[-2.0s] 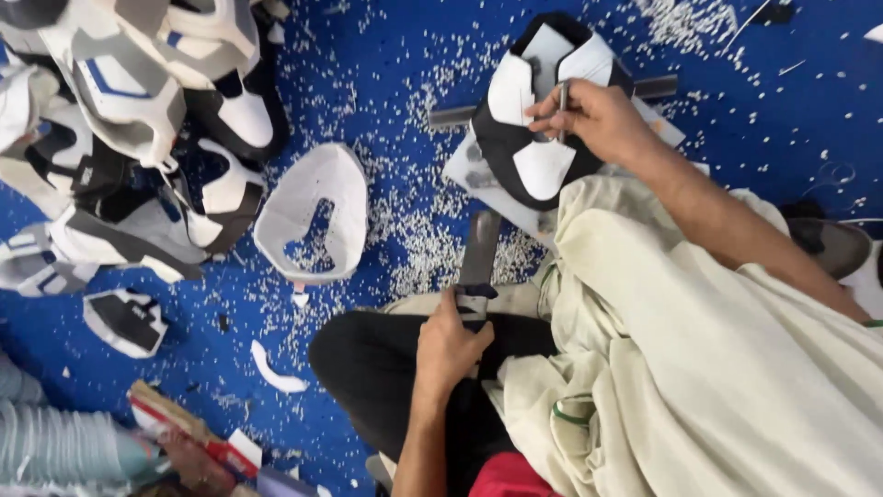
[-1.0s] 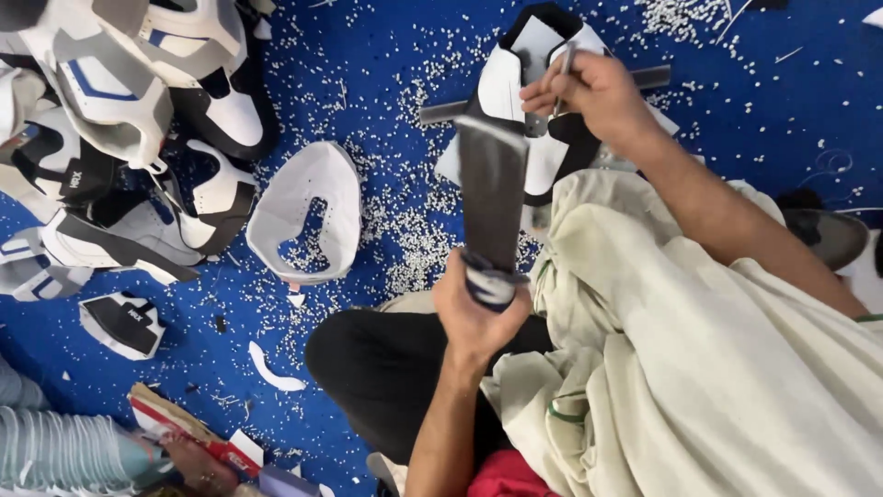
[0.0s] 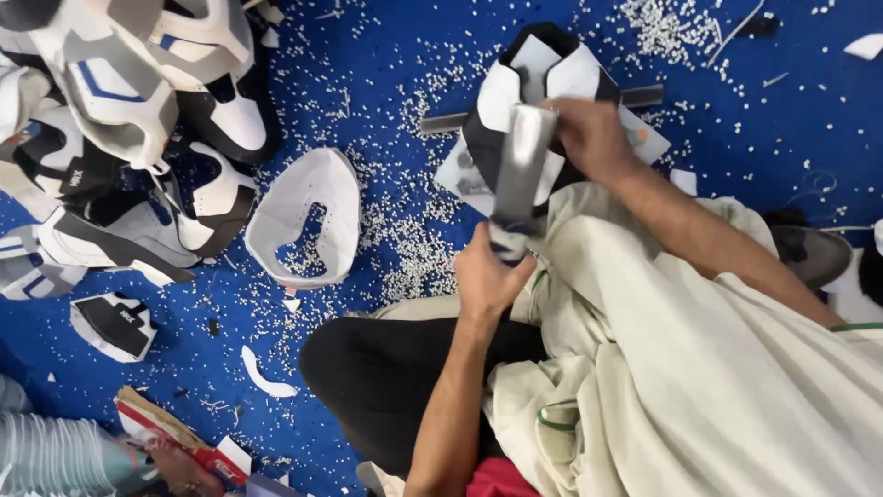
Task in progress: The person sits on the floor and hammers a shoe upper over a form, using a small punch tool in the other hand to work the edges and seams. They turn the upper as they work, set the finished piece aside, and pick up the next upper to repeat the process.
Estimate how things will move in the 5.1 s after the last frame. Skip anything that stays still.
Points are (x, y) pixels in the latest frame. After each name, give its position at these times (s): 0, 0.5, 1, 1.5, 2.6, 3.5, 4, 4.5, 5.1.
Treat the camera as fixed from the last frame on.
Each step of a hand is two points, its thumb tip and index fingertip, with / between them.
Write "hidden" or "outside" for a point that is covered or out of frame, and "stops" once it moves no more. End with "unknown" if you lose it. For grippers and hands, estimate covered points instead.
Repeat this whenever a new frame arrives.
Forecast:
flat metal hammering bar with wrapped handle: (519, 182) (516, 174) (519, 177) (513, 162) (445, 217) (420, 355) (453, 254) (448, 262) (365, 408)
small metal punch: (566, 82) (566, 78) (566, 64) (566, 55) (513, 80) (511, 99) (509, 85) (507, 77) (506, 54)
left hand: (531, 255)/(502, 233) (530, 244)/(500, 230) (529, 247)/(500, 233) (523, 237)/(497, 218) (495, 275)/(463, 269) (494, 276)/(460, 268) (500, 251)/(468, 235) (496, 249)/(468, 239) (469, 260)/(431, 256)
right hand: (547, 108)/(541, 111) (557, 81)/(551, 83) (561, 71)/(552, 71) (562, 57)/(557, 61) (503, 93)/(499, 99) (508, 107)/(496, 109) (505, 94)/(493, 95) (497, 90)/(495, 83) (494, 71)/(493, 62)

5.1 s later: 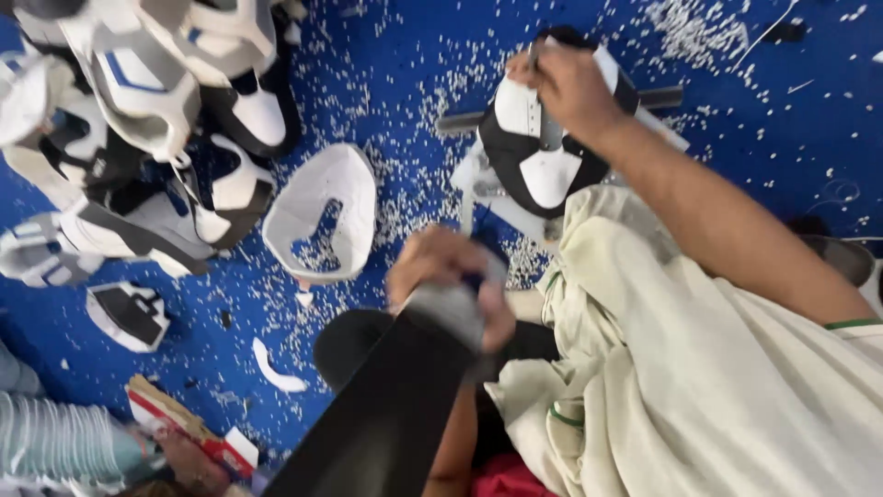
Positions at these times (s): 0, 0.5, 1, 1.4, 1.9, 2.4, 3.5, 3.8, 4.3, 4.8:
flat metal hammering bar with wrapped handle: (393, 400) (486, 289) (495, 281) (495, 281) (495, 281) (495, 281) (495, 281) (495, 281) (488, 291) (540, 194)
small metal punch: (534, 58) (657, 63) outside (820, 131) (665, 102) hidden hidden (604, 95) (564, 118) hidden
black and white shoe upper: (553, 124) (553, 124) (605, 44) (430, 51) (61, 65) stops
white and grey shoe upper with blue stripes: hidden hidden outside outside (554, 151) (551, 116) stops
left hand: (497, 260)/(459, 255) (498, 332)/(458, 322) (531, 42)/(499, 32) (467, 205)/(468, 201) (486, 155)/(487, 137) (508, 160)/(529, 132) (554, 220)/(558, 183) (516, 306)/(490, 260) (507, 353)/(467, 304) (546, 271)/(516, 250)
right hand: (521, 74)/(520, 65) (663, 48)/(646, 62) outside outside (598, 147)/(643, 89) (603, 135)/(580, 104) (599, 190)/(575, 168) (587, 112)/(580, 103) (560, 124)/(552, 126) (558, 148)/(542, 132)

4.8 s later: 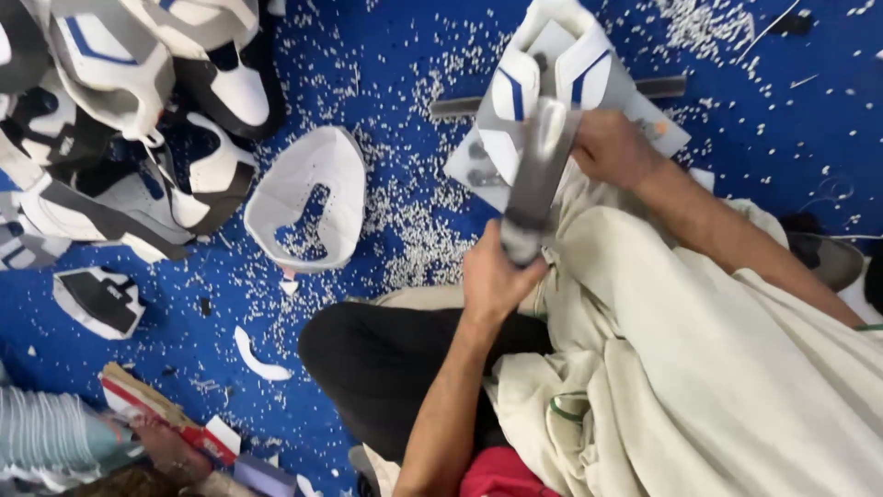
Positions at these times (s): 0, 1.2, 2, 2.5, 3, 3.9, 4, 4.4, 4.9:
flat metal hammering bar with wrapped handle: (534, 186) (455, 240) (515, 234) (480, 292) (325, 353) (369, 379) (399, 462) (473, 199) (431, 362)
small metal punch: hidden (564, 80) (557, 98) (566, 51) (577, 27) (518, 100) (513, 100) (524, 84) (515, 106)
left hand: (540, 266)/(509, 244) (523, 302)/(489, 297) (535, 236)/(501, 224) (541, 244)/(501, 221) (534, 298)/(478, 274) (507, 342)/(459, 330) (501, 358)/(447, 340) (504, 268)/(474, 252) (502, 276)/(468, 267)
right hand: (553, 138)/(537, 122) (556, 80)/(551, 82) (558, 94)/(548, 88) (558, 69)/(551, 65) (566, 27)/(561, 37) (511, 108)/(503, 111) (511, 111)/(501, 113) (514, 107)/(506, 106) (513, 116)/(503, 115)

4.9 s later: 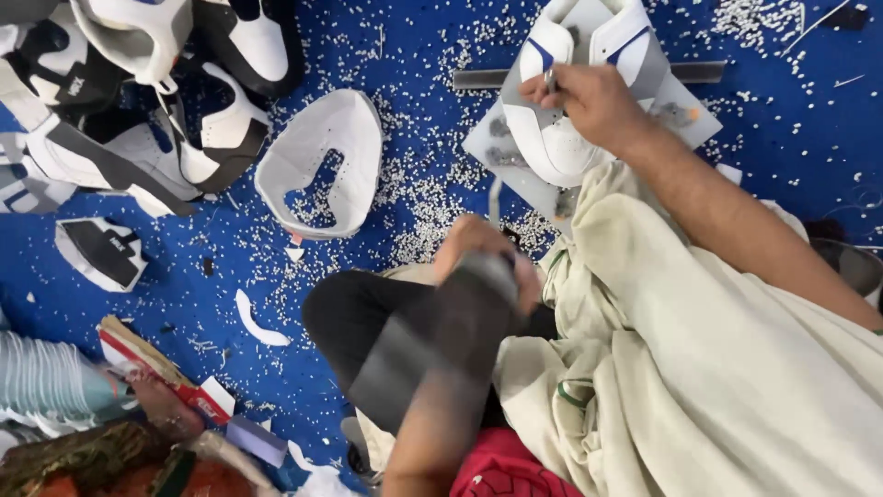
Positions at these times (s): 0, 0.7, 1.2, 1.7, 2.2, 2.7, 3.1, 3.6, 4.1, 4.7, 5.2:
flat metal hammering bar with wrapped handle: (441, 338) (524, 150) (523, 136) (492, 220) (438, 267) (479, 209) (493, 244) stops
small metal punch: (550, 83) hidden hidden (556, 56) (560, 5) outside (672, 34) (684, 39) outside (788, 306) (765, 334)
white and grey shoe upper with blue stripes: (577, 86) (577, 86) (577, 86) (577, 86) (577, 86) (577, 86) (576, 76) (580, 46) hidden hidden hidden
left hand: (524, 257)/(491, 245) (531, 224)/(504, 208) (529, 215)/(500, 199) (510, 210)/(498, 211) (509, 269)/(455, 259) (499, 269)/(467, 255) (528, 89)/(496, 70) (560, 52)/(518, 10) (426, 190)/(423, 166) (499, 345)/(489, 280) unknown
right hand: (547, 93)/(537, 91) (554, 80)/(543, 75) (553, 70)/(545, 68) (561, 49)/(544, 47) (556, 10)/(548, 14) outside/(618, 7) (647, 41)/(654, 12) (659, 52)/(667, 29) outside (770, 296)/(788, 273) (761, 340)/(766, 321)

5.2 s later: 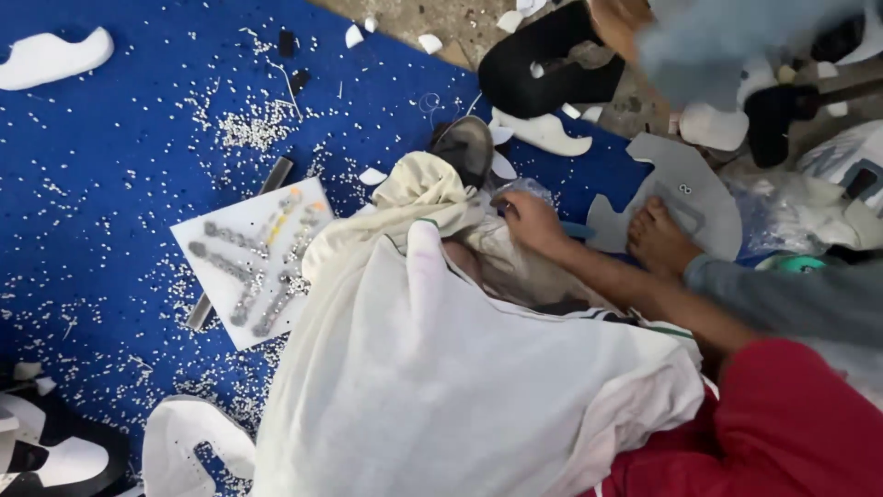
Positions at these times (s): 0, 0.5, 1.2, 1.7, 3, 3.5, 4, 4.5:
small metal punch: (504, 207) (504, 210) (506, 200) (650, 189) hidden (247, 383) (276, 369) (294, 372)
right hand: (507, 212)/(494, 202) (506, 214)/(496, 206) (508, 205)/(499, 204) (646, 196)/(643, 182) (558, 183)/(545, 175) (273, 367)/(241, 369) unknown

